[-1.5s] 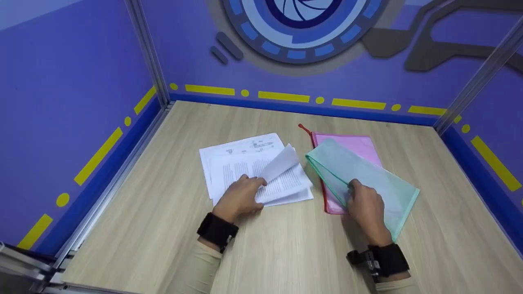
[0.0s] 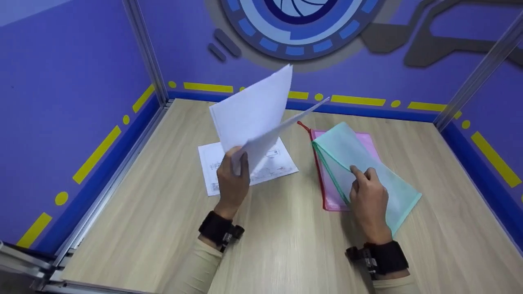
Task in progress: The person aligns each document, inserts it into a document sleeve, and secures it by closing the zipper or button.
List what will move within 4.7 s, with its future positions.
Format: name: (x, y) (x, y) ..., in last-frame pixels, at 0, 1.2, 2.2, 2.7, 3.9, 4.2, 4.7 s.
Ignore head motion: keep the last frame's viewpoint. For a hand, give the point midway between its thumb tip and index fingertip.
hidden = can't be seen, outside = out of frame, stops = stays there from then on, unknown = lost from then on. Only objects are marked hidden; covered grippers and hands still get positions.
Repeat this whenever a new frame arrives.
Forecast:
stack of white text pages: (257, 123) (283, 179) (290, 184) (300, 185) (312, 191) (314, 192) (316, 194)
green mesh zipper sleeve: (365, 173) (376, 192) (373, 193) (373, 196) (371, 200) stops
left hand: (247, 153) (261, 173) (269, 177) (276, 180) (286, 193) (290, 193) (293, 195)
right hand: (357, 176) (353, 176) (348, 177) (341, 181) (340, 179) stops

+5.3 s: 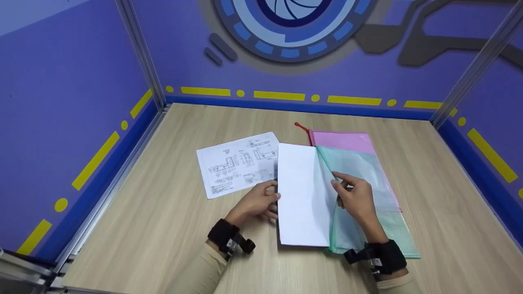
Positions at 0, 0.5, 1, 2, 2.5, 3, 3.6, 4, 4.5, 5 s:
stack of white text pages: (314, 194) (315, 195) (317, 196) (318, 197) (318, 198) (319, 198) (321, 199) (321, 200) (324, 202) (327, 203)
green mesh zipper sleeve: (366, 199) (366, 199) (364, 199) (358, 199) (356, 199) (354, 200) (350, 201) (348, 201) (344, 203) (341, 205)
left hand: (285, 194) (287, 196) (289, 197) (291, 198) (291, 198) (294, 200) (297, 202) (297, 202) (299, 204) (303, 204)
right hand: (334, 179) (333, 179) (332, 180) (325, 181) (324, 182) (323, 182) (320, 183) (318, 184) (312, 186) (307, 189)

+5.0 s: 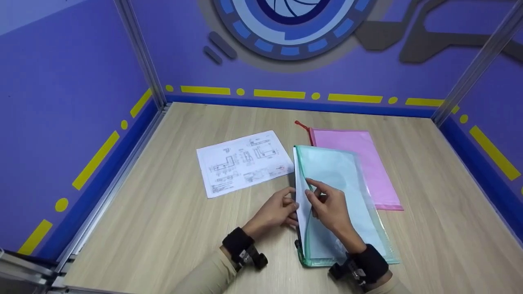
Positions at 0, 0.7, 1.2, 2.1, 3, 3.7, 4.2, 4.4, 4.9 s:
green mesh zipper sleeve: (342, 203) (335, 207) (339, 202) (340, 196) (333, 178) (331, 177) (330, 173) (327, 172) (322, 170)
left hand: (303, 203) (306, 203) (302, 200) (307, 209) (302, 191) (299, 188) (297, 196) (298, 197) (301, 201)
right hand: (307, 187) (302, 190) (318, 181) (315, 181) (304, 194) (302, 198) (309, 197) stops

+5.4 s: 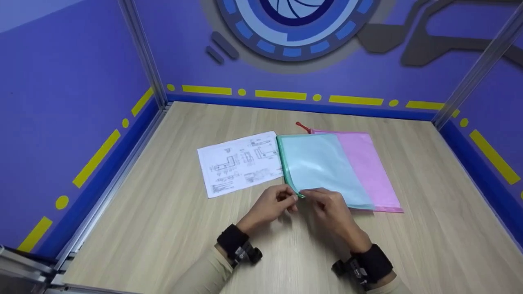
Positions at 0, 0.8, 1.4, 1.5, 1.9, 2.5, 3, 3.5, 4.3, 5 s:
green mesh zipper sleeve: (320, 169) (319, 169) (313, 166) (311, 165) (308, 164) (294, 161) stops
left hand: (300, 202) (297, 200) (297, 198) (297, 197) (293, 195) (294, 194) (290, 192) (289, 191) (287, 189) (284, 187)
right hand: (310, 198) (308, 198) (313, 194) (314, 194) (312, 192) (315, 190) stops

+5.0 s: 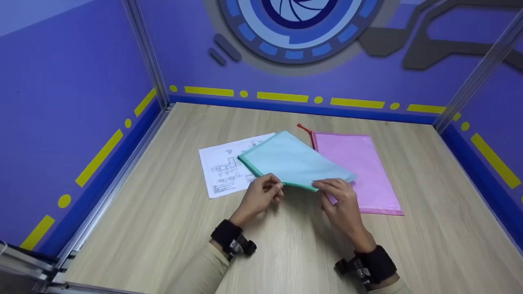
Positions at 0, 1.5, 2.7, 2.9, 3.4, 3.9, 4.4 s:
right hand: (319, 189) (322, 187) (328, 189) (329, 189) (335, 186) (338, 184) (340, 183)

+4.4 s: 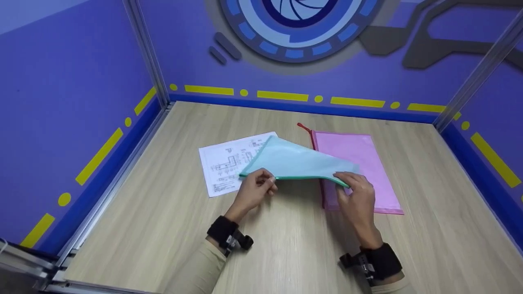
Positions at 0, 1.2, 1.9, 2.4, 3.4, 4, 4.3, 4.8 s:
green mesh zipper sleeve: (297, 162) (305, 160) (310, 160) (313, 159) (317, 160) (317, 159) (314, 163) (323, 168)
left hand: (277, 182) (272, 179) (270, 177) (267, 176) (264, 175) (266, 175) (276, 180) (298, 200)
right hand: (340, 182) (351, 178) (361, 175) (365, 175) (373, 174) (374, 171) (355, 176) (303, 203)

